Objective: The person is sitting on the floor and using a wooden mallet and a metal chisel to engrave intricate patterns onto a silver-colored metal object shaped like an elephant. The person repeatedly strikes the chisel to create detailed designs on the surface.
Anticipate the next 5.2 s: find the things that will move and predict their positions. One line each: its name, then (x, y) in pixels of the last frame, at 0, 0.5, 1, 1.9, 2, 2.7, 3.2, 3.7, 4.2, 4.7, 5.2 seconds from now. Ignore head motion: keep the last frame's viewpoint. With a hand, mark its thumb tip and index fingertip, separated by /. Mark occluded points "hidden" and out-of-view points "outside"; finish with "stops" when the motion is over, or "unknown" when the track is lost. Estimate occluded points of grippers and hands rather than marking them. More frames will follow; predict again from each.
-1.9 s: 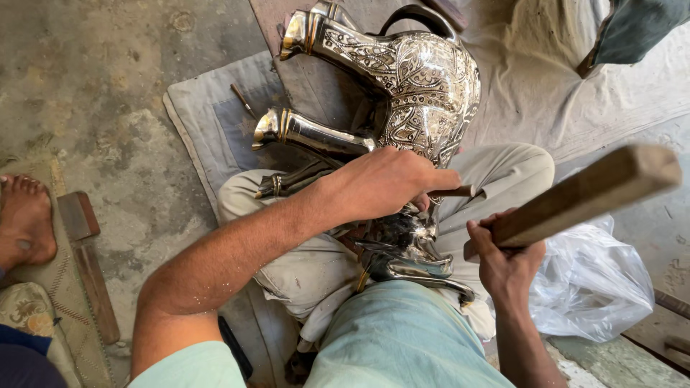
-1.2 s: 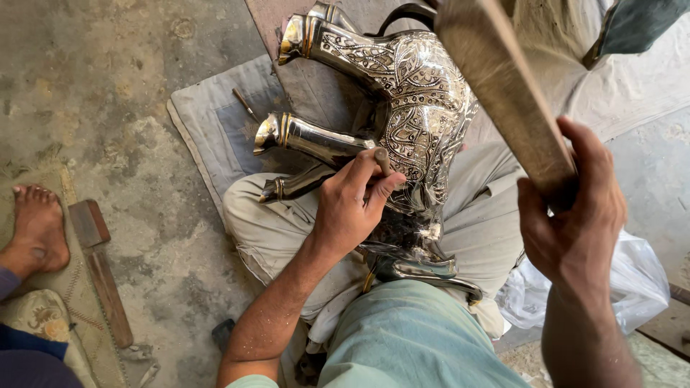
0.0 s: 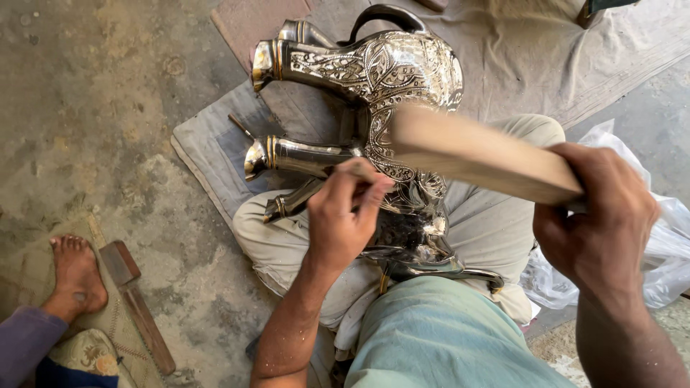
wooden mallet stick: (496, 162) (600, 129) (575, 132) (469, 167) (488, 174) (496, 137) (439, 168) (468, 171) (457, 159) (428, 143) (434, 120)
metal chisel: (372, 177) (377, 174) (374, 174) (397, 188) (407, 196) (384, 162) (373, 174) (409, 174) (397, 161) (371, 168) (361, 168)
left hand: (388, 181)/(378, 174) (396, 181)/(379, 164) (393, 184)/(376, 164) (402, 202)/(400, 178) (402, 207)/(417, 187) (373, 166)/(390, 148) (384, 180)/(383, 155) (399, 186)/(417, 166) (391, 172)/(402, 148) (382, 180)/(372, 159) (377, 176)/(363, 170)
right hand: (548, 182)/(553, 157) (559, 196)/(586, 185) (545, 191)/(568, 180) (520, 201)/(522, 180) (509, 210)/(518, 192) (445, 184)/(451, 177) (470, 179)/(470, 166) (469, 200)/(476, 182) (461, 180)/(463, 166) (470, 162)/(465, 151) (474, 139)/(464, 124)

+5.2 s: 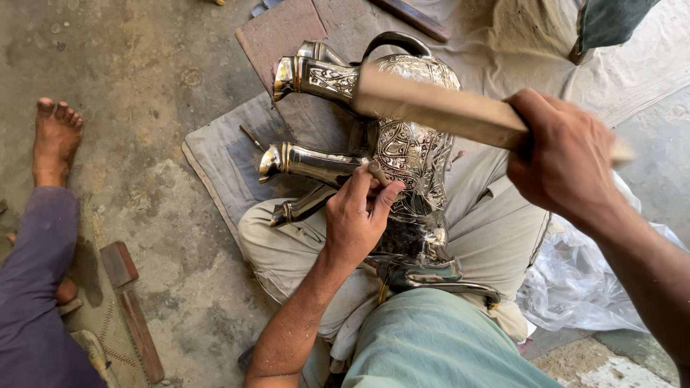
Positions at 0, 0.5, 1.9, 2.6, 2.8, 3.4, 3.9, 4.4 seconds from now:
wooden mallet stick: (474, 116) (481, 103) (510, 126) (485, 172) (479, 174) (474, 180) (558, 194) (476, 186)
metal chisel: (381, 176) (394, 170) (405, 167) (422, 178) (421, 177) (427, 197) stops
left hand: (401, 186)/(382, 178) (410, 188)/(396, 166) (414, 187)/(407, 157) (417, 194)/(425, 167) (413, 193)/(415, 172) (416, 209)/(439, 186) (413, 205)/(443, 189) (421, 211)/(440, 188)
right hand: (528, 140)/(515, 121) (511, 153)/(523, 140) (508, 178)/(526, 164) (497, 206)/(509, 195) (502, 214)/(511, 200) (485, 217)/(490, 201) (473, 222)/(493, 213) (489, 222)/(498, 208)

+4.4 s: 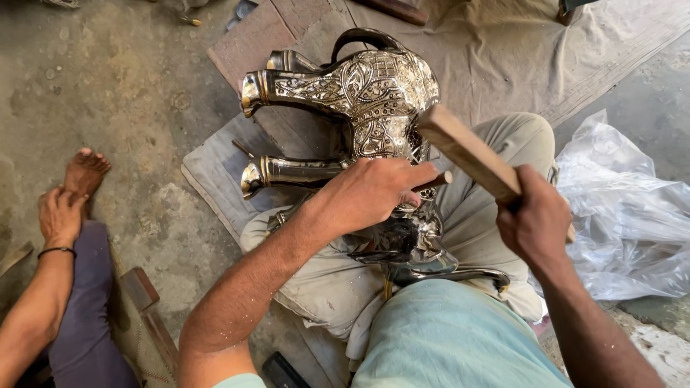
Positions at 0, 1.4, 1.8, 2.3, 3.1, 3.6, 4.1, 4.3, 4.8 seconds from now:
wooden mallet stick: (483, 164) (586, 162) (484, 162) (579, 158) (574, 159) (570, 159) (572, 139) (490, 142) (470, 144)
metal chisel: (430, 183) (427, 182) (424, 183) (422, 179) (418, 178) (415, 180) (422, 178) (412, 175) (366, 188)
left hand: (422, 196)/(439, 171) (417, 197)/(431, 170) (417, 199)/(426, 174) (413, 196)/(430, 167) (410, 195)/(420, 167) (411, 199)/(421, 168) (411, 194)/(422, 171) (408, 189)/(416, 162) (385, 192)/(365, 174)
right hand: (501, 200)/(509, 184) (496, 191)/(519, 180) (491, 195)/(507, 182) (490, 188)/(513, 173) (494, 178)/(518, 166) (499, 185)/(528, 165) (490, 188)/(505, 181) (496, 202)/(514, 183) (506, 171)/(497, 129)

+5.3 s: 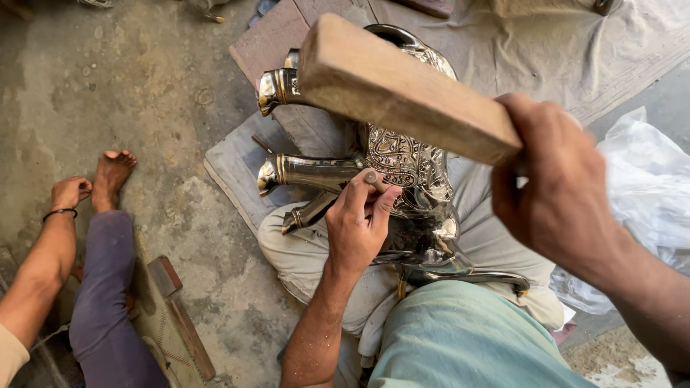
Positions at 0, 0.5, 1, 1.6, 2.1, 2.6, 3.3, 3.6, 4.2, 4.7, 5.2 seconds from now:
wooden mallet stick: (431, 105) (443, 115) (264, 158) (378, 200) (509, 140) (455, 136) outside outside (679, 104) (619, 141) (643, 151)
metal chisel: (377, 184) (388, 178) (387, 180) (391, 183) (395, 186) (407, 197) (478, 227) (520, 257) (498, 197) (480, 200) (496, 215)
left hand: (397, 189)/(380, 172) (405, 190)/(387, 171) (396, 187)/(388, 177) (412, 191)/(393, 178) (414, 192)/(394, 174) (428, 203)/(409, 186) (503, 243)/(477, 211) (547, 279)/(520, 240) (527, 206)/(498, 184) (506, 213)/(477, 198) (522, 229)/(500, 208)
right hand: (509, 151)/(509, 113) (520, 154)/(515, 123) (450, 341)/(401, 275) (512, 358)/(487, 289) (552, 165)/(556, 138) (509, 174)/(514, 148) (667, 209)/outside outside outside (661, 143)/(651, 109) outside/(686, 118)

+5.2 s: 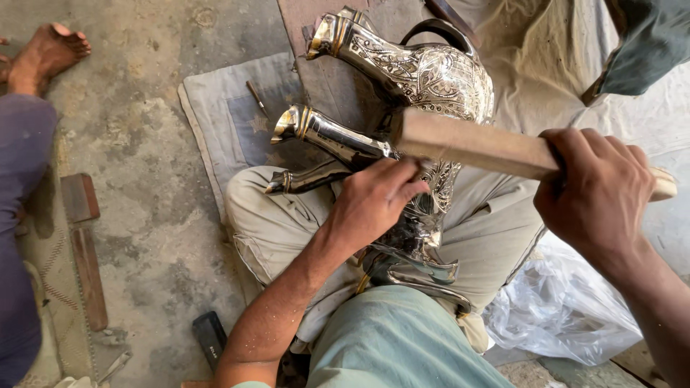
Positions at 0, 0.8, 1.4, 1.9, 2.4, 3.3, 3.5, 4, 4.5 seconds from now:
wooden mallet stick: (517, 155) (582, 88) (514, 153) (618, 146) (614, 141) (553, 140) (618, 125) (610, 115) (551, 142)
metal chisel: (417, 172) (426, 165) (458, 177) (463, 177) (459, 178) (461, 173) (457, 172) stops
left hand: (431, 187)/(421, 169) (432, 183)/(426, 158) (449, 189)/(471, 159) (443, 178)/(479, 162) (449, 191)/(465, 165) (449, 182)/(473, 159) (452, 186)/(461, 162) (451, 180)/(460, 155) (451, 186)/(466, 155)
right hand: (552, 160)/(545, 139) (515, 167)/(524, 148) (523, 179)/(544, 165) (519, 184)/(529, 173) (512, 191)/(533, 171) (510, 188)/(534, 172) (514, 185)/(535, 164) (515, 182)/(533, 161) (508, 193)/(529, 176)

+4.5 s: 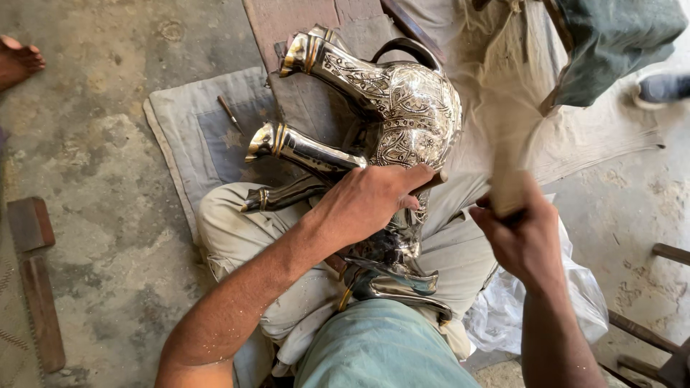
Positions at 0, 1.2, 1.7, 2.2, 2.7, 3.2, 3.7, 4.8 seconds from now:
wooden mallet stick: (512, 156) (594, 136) (496, 158) (476, 183) (482, 146) (452, 164) (459, 170) (419, 156)
metal chisel: (427, 183) (420, 181) (416, 174) (379, 171) (397, 183) (395, 180) (391, 183) (384, 183)
left hand: (423, 202)/(435, 171) (414, 196)/(420, 170) (419, 194)/(414, 166) (393, 185)/(389, 150) (407, 198)/(404, 171) (407, 195)/(402, 171) (406, 193)/(402, 176) (396, 196)/(391, 172)
right hand: (476, 206)/(494, 189) (497, 186)/(526, 166) (504, 194)/(521, 172) (464, 236)/(489, 214) (495, 214)/(517, 170) (509, 201)/(519, 165) (520, 213)/(523, 183) (478, 216)/(508, 187)

